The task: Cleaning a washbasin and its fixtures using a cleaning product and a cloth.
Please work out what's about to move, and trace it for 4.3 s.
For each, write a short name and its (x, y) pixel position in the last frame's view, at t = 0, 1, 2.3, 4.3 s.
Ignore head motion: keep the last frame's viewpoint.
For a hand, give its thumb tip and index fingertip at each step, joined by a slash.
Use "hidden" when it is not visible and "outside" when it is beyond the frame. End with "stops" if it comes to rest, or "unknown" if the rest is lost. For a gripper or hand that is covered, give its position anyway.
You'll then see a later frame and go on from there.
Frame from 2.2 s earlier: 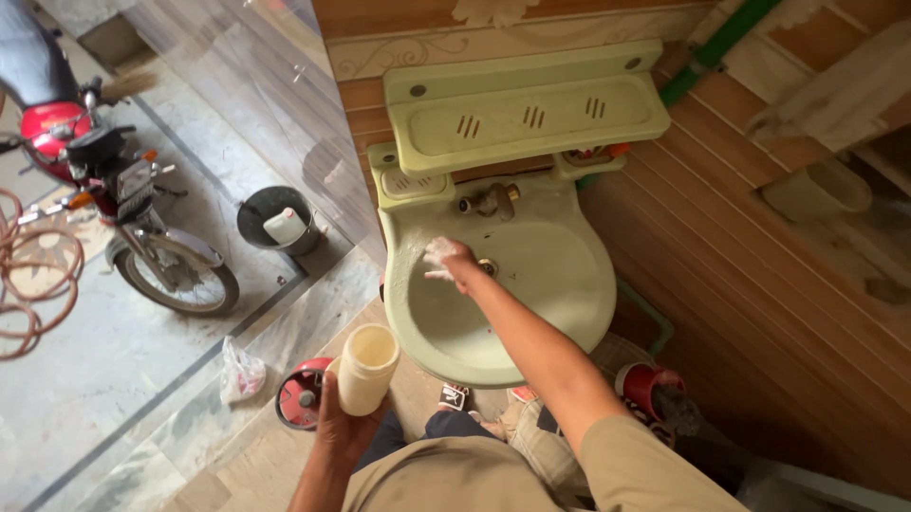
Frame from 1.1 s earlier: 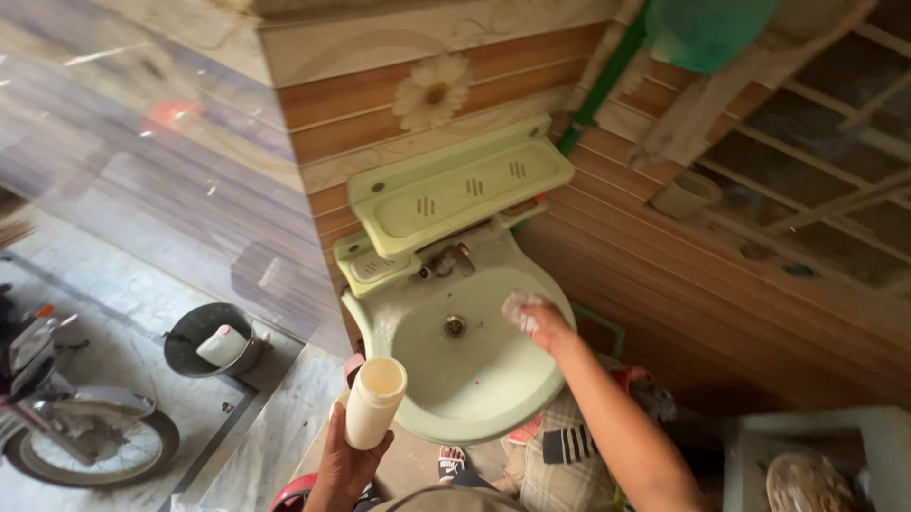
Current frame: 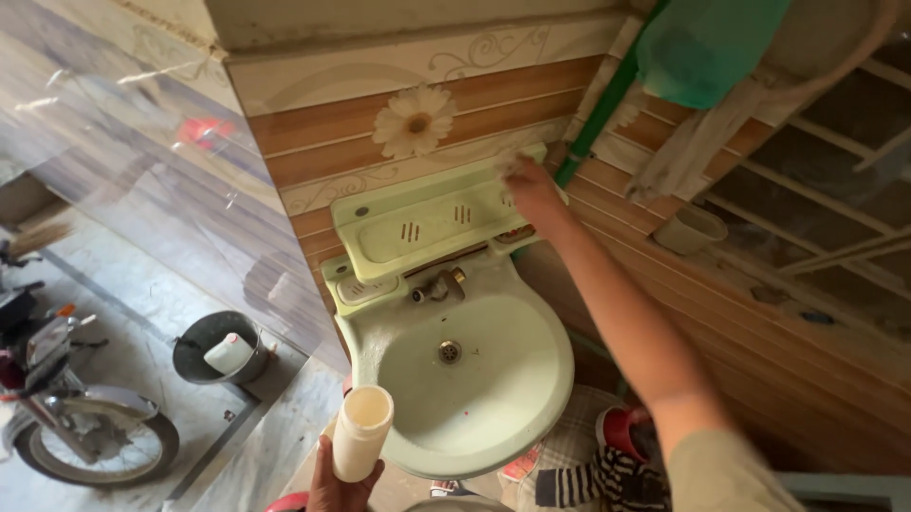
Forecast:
white plastic bottle: (362, 432) (346, 436) (332, 435) hidden
left hand: (319, 439)/(349, 414) (301, 446)/(333, 418) (288, 439)/(324, 418) unknown
right hand: (517, 163)/(513, 144) (380, 193)/(392, 191) (565, 119)/(549, 142) (528, 159)/(529, 145)

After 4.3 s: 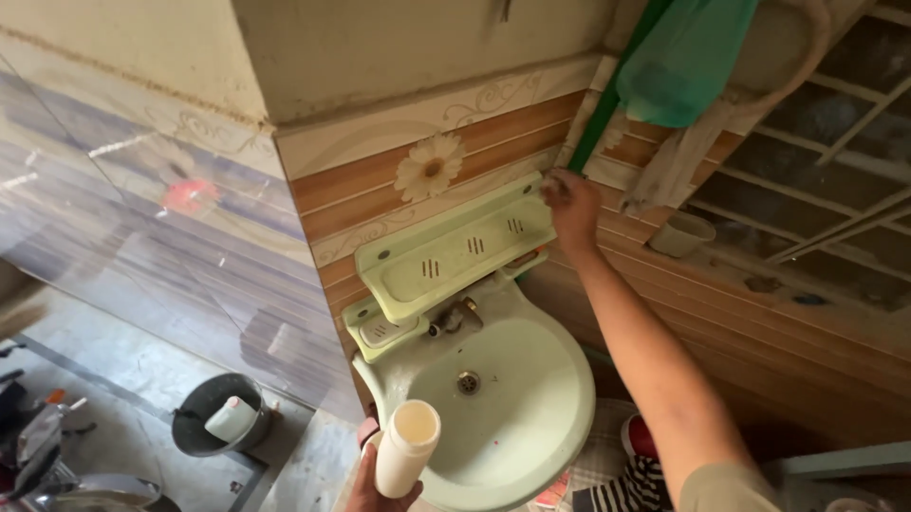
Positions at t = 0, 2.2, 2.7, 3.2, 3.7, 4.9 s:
white plastic bottle: hidden hidden (385, 446) (517, 394) (573, 368) (590, 406)
white round bottle lid: hidden hidden hidden (470, 391) (579, 354) (599, 392)
right hand: (550, 186)/(549, 174) (438, 302)/(464, 294) (547, 361)/(497, 335) (521, 419)/(529, 360) (545, 402)/(553, 351) (575, 439)/(556, 385)

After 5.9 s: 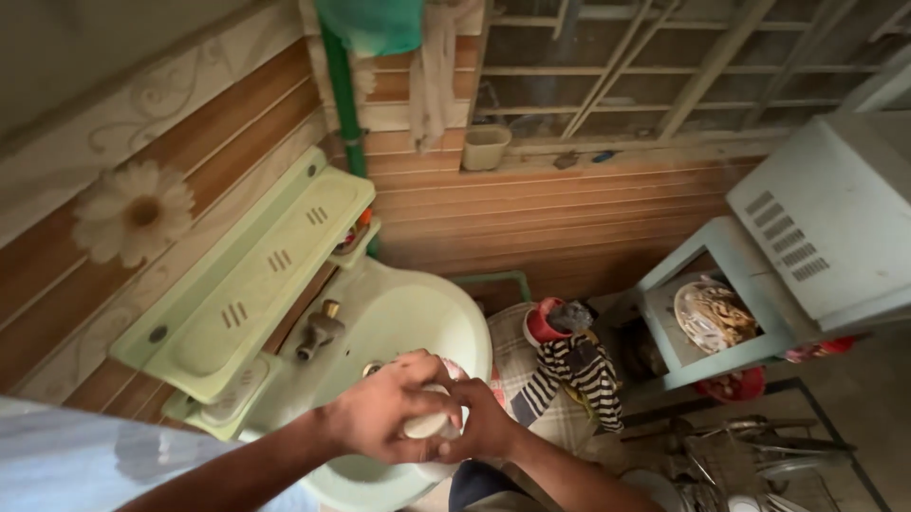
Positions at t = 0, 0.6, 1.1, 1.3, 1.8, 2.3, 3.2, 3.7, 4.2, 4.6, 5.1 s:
white plastic bottle: (433, 424) (507, 297) (500, 315) (519, 250) (563, 120) (585, 105) (570, 137) stops
white round bottle lid: (427, 412) (497, 280) (490, 293) (516, 233) (566, 108) (596, 89) hidden hidden hidden hidden hidden
brass tap handle: (330, 309) (330, 309) (330, 309) (330, 309) (330, 309) (330, 309) (349, 289) (348, 292) (351, 294) (351, 290) (352, 298)
left hand: (440, 446)/(454, 413) (511, 286)/(485, 252) (506, 309)/(489, 269) (501, 318)/(462, 259) (458, 372)/(435, 348) (437, 374)/(419, 365) (420, 490)/(401, 485) outside outside outside outside
right hand: (436, 451)/(435, 419) (485, 326)/(476, 291) (480, 343)/(469, 308) (509, 273)/(517, 245) (535, 145)/(558, 125) (566, 132)/(602, 97) (348, 289)/(351, 289) (345, 297)/(341, 289) (340, 298)/(346, 296) (340, 290)/(335, 288) (342, 298)/(341, 288)

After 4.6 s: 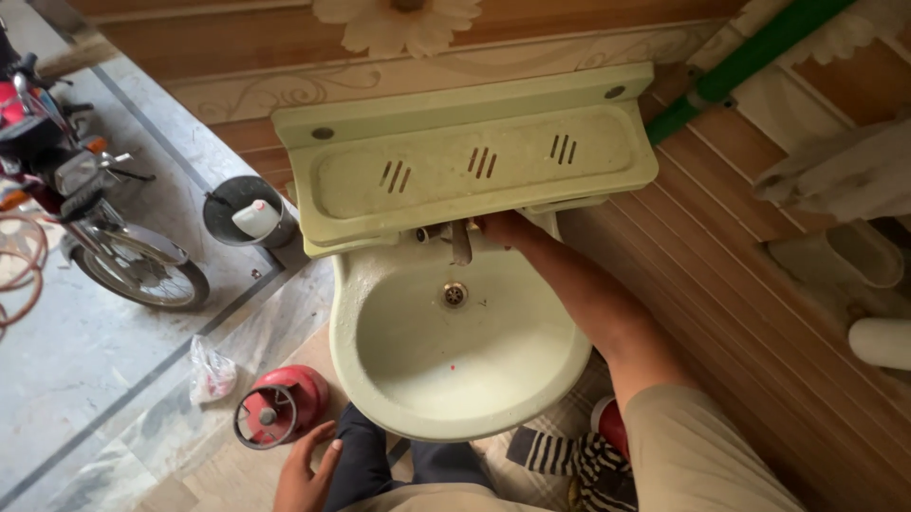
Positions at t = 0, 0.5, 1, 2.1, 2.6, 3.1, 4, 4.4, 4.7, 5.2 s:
left hand: (339, 445)/(330, 425) (335, 451)/(327, 432) (320, 449)/(311, 430) (326, 435)/(320, 416) (322, 437)/(317, 420) (319, 439)/(314, 421) (322, 447)/(313, 427) (317, 452)/(308, 433) (312, 443)/(305, 423) (293, 411)/(294, 395)
right hand: (469, 215)/(467, 207) (462, 217)/(470, 206) (472, 232)/(469, 212) (448, 215)/(444, 230) (465, 225)/(456, 223) (465, 227)/(465, 212) (469, 201)/(484, 192) (469, 208)/(480, 197) (465, 225)/(478, 222) (342, 294)/(348, 273)

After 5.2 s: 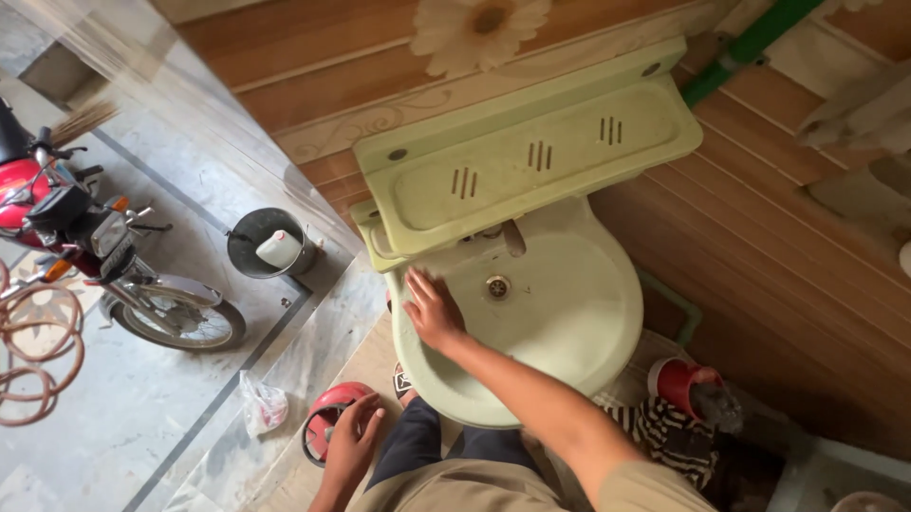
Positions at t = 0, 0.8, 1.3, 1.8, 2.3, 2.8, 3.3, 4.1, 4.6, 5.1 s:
left hand: (381, 412)/(376, 398) (352, 402)/(350, 386) (441, 346)/(448, 337) (500, 280)/(506, 283) (489, 247)/(494, 240) (457, 300)/(453, 287) (411, 359)/(412, 349) (433, 353)/(424, 321) (465, 354)/(452, 321) (483, 360)/(467, 330)
right hand: (410, 296)/(413, 276) (464, 280)/(464, 269) (507, 206)/(511, 191) (514, 213)/(508, 196) (497, 233)/(498, 229) (449, 258)/(438, 256) (443, 343)/(436, 340) (441, 371)/(453, 353) (504, 356)/(523, 330) (564, 328)/(566, 304)

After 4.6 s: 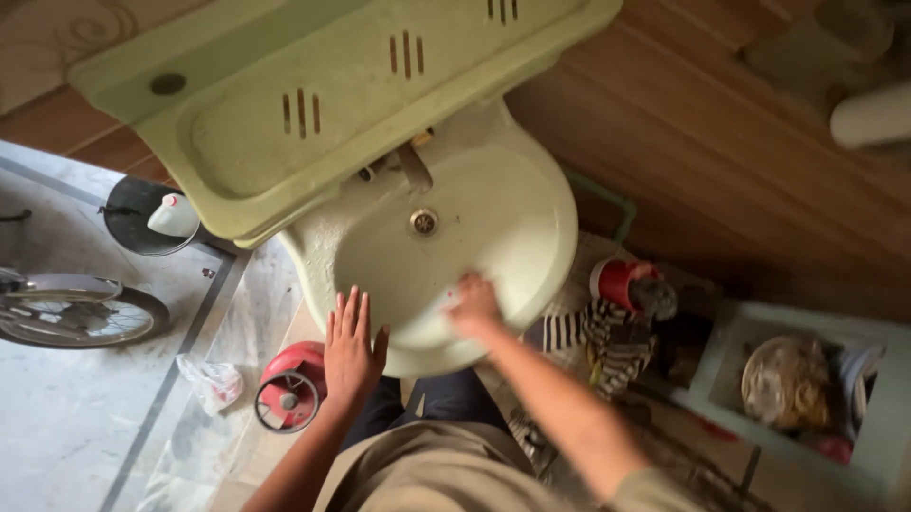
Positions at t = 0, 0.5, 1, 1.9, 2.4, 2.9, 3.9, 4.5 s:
grey scouring pad: (653, 296) (653, 296) (653, 296) (653, 296) (653, 296) (644, 314) (654, 319) (653, 334)
left hand: (385, 326)/(363, 292) (405, 331)/(380, 301) (438, 240)/(427, 228) (406, 251)/(400, 241) (422, 250)/(416, 236) (467, 151)/(430, 116) (438, 118)/(415, 120) (418, 117)/(403, 101)
right hand: (443, 307)/(461, 275) (504, 267)/(504, 240) (451, 224)/(457, 224) (476, 275)/(477, 268) (642, 308)/(648, 299) (640, 327)/(668, 312) (651, 328)/(679, 315) (654, 339)/(674, 336)

